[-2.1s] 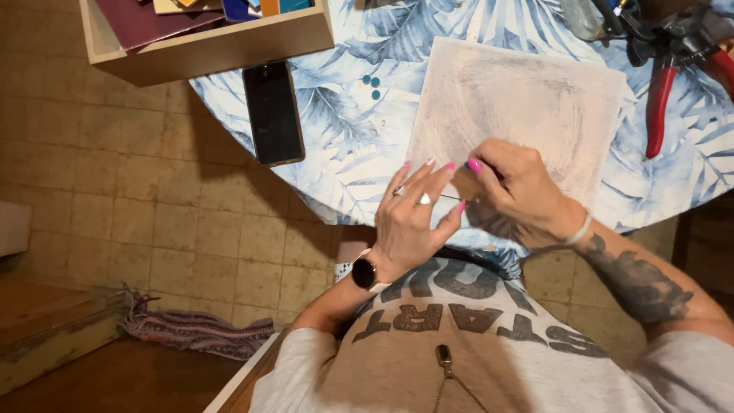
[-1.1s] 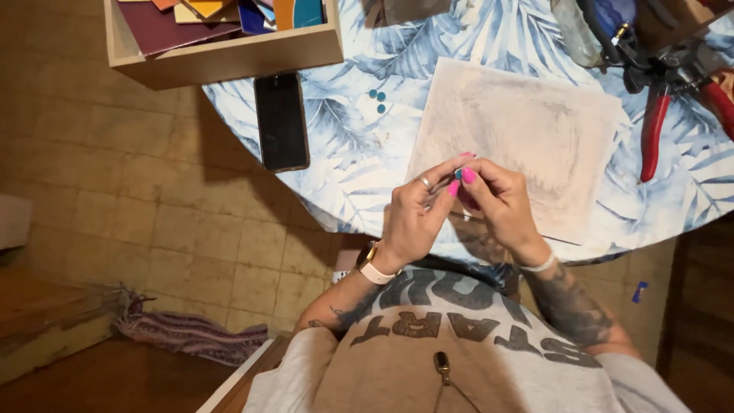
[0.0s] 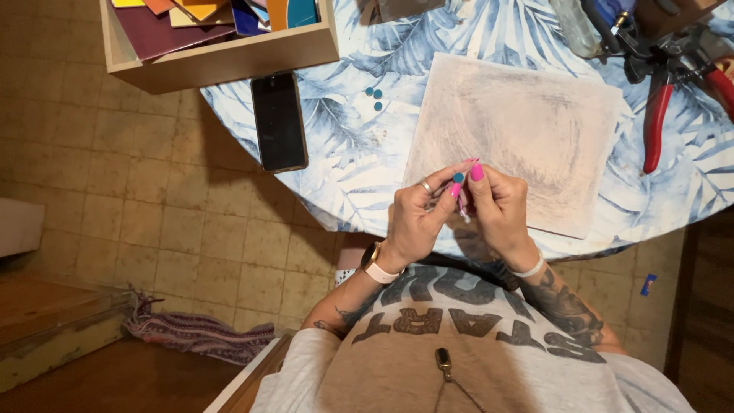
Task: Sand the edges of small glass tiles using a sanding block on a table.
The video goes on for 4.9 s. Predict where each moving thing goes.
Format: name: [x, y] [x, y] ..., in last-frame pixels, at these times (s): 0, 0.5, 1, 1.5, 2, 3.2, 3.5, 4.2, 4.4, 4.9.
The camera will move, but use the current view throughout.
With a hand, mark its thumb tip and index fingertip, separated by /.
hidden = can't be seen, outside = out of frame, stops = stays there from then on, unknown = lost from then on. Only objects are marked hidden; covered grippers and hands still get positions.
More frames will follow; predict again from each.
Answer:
small round teal glass tile: [458, 178] [456, 132] [454, 82] [450, 111] [474, 151] [475, 163] hidden hidden hidden [451, 175]
left hand: [448, 190]/[460, 166] [460, 188]/[466, 152] [446, 95]/[458, 65] [442, 124]/[455, 94] [469, 163]/[476, 138] [460, 182]/[460, 163] [453, 233]/[444, 198] [454, 244]/[450, 196] [456, 206]/[446, 165] [446, 196]/[454, 163]
right hand: [473, 165]/[462, 203] [451, 161]/[450, 182] [468, 71]/[454, 107] [463, 118]/[447, 131] [483, 147]/[471, 155] [482, 155]/[468, 177] [450, 156]/[457, 153] [526, 206]/[530, 199] [477, 181]/[484, 185] [457, 168]/[452, 189]

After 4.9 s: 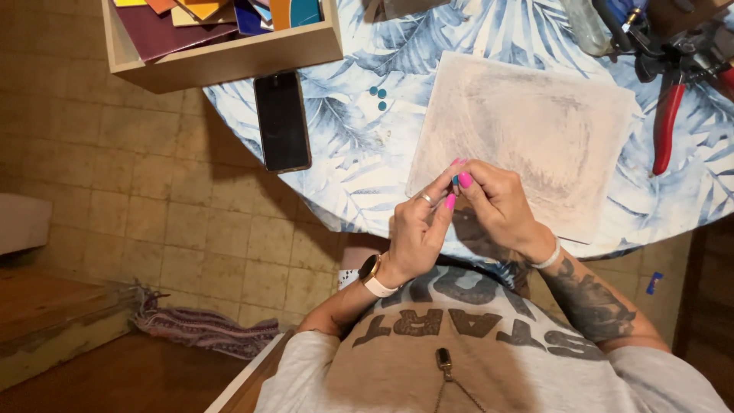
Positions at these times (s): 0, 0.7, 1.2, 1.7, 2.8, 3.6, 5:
small round teal glass tile: [455, 180] [459, 97] [463, 23] outside outside outside hidden
small round teal glass tile: [382, 106] [382, 106] [382, 106] [382, 106] [382, 106] [382, 106] [468, 163]
left hand: [450, 202]/[458, 168] [460, 201]/[467, 162] [415, 79]/[437, 37] [402, 63]/[420, 39] [412, 69]/[430, 50] [338, 86]/[346, 67] [465, 172]/[468, 158]
right hand: [461, 173]/[457, 194] [460, 173]/[456, 189] [466, 23]/[464, 16] outside outside outside [476, 159]/[460, 175]

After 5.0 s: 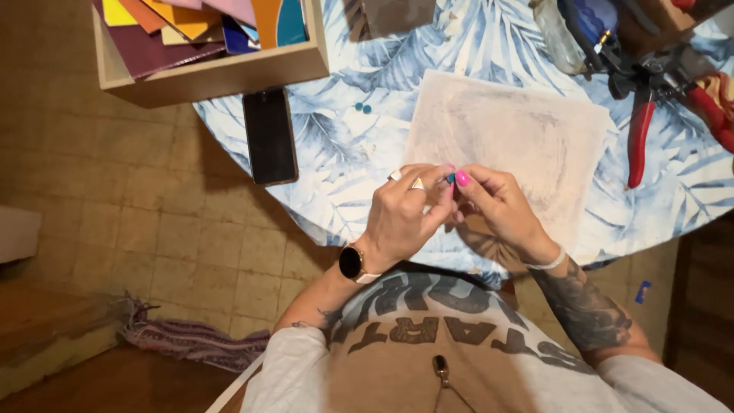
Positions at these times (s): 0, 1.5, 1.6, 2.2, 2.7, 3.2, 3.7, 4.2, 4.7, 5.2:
small round teal glass tile: [451, 178] hidden hidden [475, 203] [478, 199] [440, 193] [439, 196] [441, 199] [446, 203] [460, 208]
left hand: [446, 187]/[448, 174] [459, 286]/[453, 215] [459, 286]/[454, 216] [467, 223]/[463, 185] [488, 229]/[486, 179] [446, 199]/[450, 183] [444, 201]/[445, 186] [446, 205]/[447, 190] [450, 211]/[451, 193] [460, 216]/[466, 194]
right hand: [457, 174]/[443, 190] [414, 117]/[437, 134] [408, 125]/[439, 136] [474, 199]/[478, 227] [488, 202]/[482, 218] [494, 213]/[499, 223] [534, 218]/[519, 223] [521, 220]/[519, 220] [534, 219]/[524, 223] [463, 202]/[458, 218]

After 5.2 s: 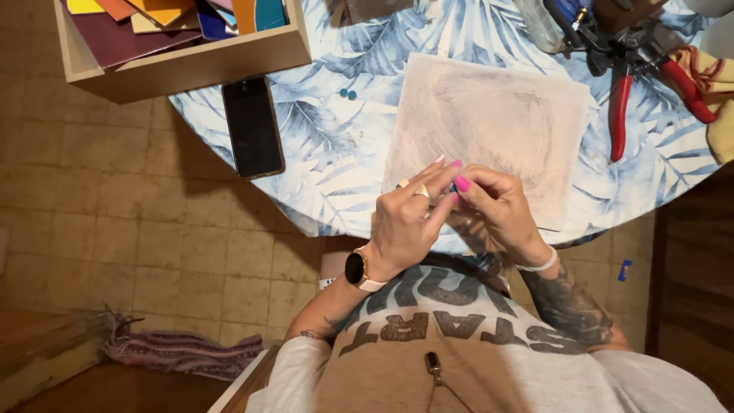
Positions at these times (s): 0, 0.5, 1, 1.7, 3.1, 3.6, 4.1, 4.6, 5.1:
left hand: [454, 194]/[459, 171] [451, 196]/[454, 179] [455, 261]/[447, 204] [458, 271]/[447, 201] [459, 202]/[460, 179] [461, 245]/[457, 201] [458, 262]/[450, 207] [457, 269]/[451, 205] [462, 270]/[453, 205]
right hand: [456, 181]/[451, 198] [454, 187]/[447, 193] [425, 156]/[436, 156] [423, 144]/[431, 153] [463, 190]/[461, 208] [499, 198]/[515, 199] [409, 119]/[424, 122] [411, 129]/[436, 133] [551, 195]/[548, 181]

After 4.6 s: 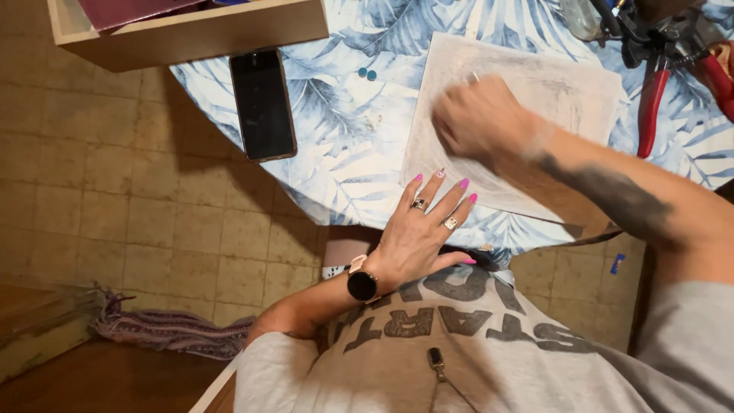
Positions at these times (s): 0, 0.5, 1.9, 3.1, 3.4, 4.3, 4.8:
left hand: [474, 263]/[473, 197] [482, 266]/[476, 198] [462, 263]/[456, 197] [467, 200]/[472, 178] [470, 203]/[471, 184] [460, 257]/[451, 196] [468, 210]/[469, 177]
right hand: [432, 114]/[457, 120] [574, 191]/[572, 176] [431, 121]/[438, 126] [476, 185]/[472, 203] [483, 190]/[480, 195] [501, 213]/[514, 213] [481, 191]/[481, 207]

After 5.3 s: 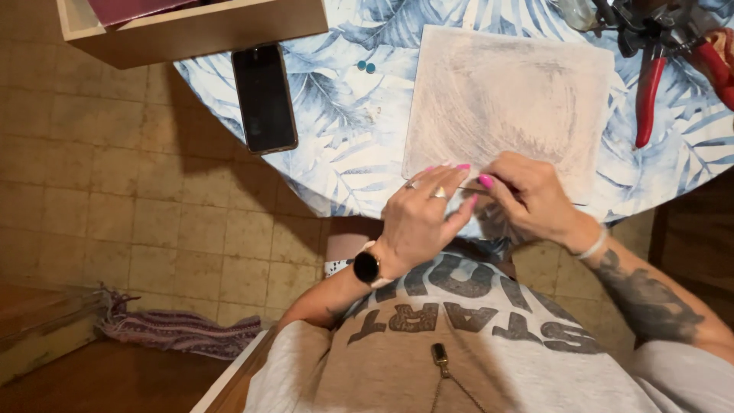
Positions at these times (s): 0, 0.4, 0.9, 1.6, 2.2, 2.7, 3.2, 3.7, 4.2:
left hand: [472, 200]/[467, 174] [463, 240]/[456, 186] [465, 245]/[457, 185] [464, 187]/[470, 166] [459, 234]/[454, 187] [459, 241]/[452, 186] [463, 191]/[457, 151] [472, 183]/[476, 163] [469, 217]/[461, 181]
right hand: [480, 180]/[483, 187] [436, 142]/[450, 146] [577, 197]/[581, 190] [475, 171]/[472, 189] [524, 184]/[531, 185] [422, 136]/[445, 146] [508, 161]/[507, 168] [479, 167]/[478, 182] [512, 182]/[522, 178]

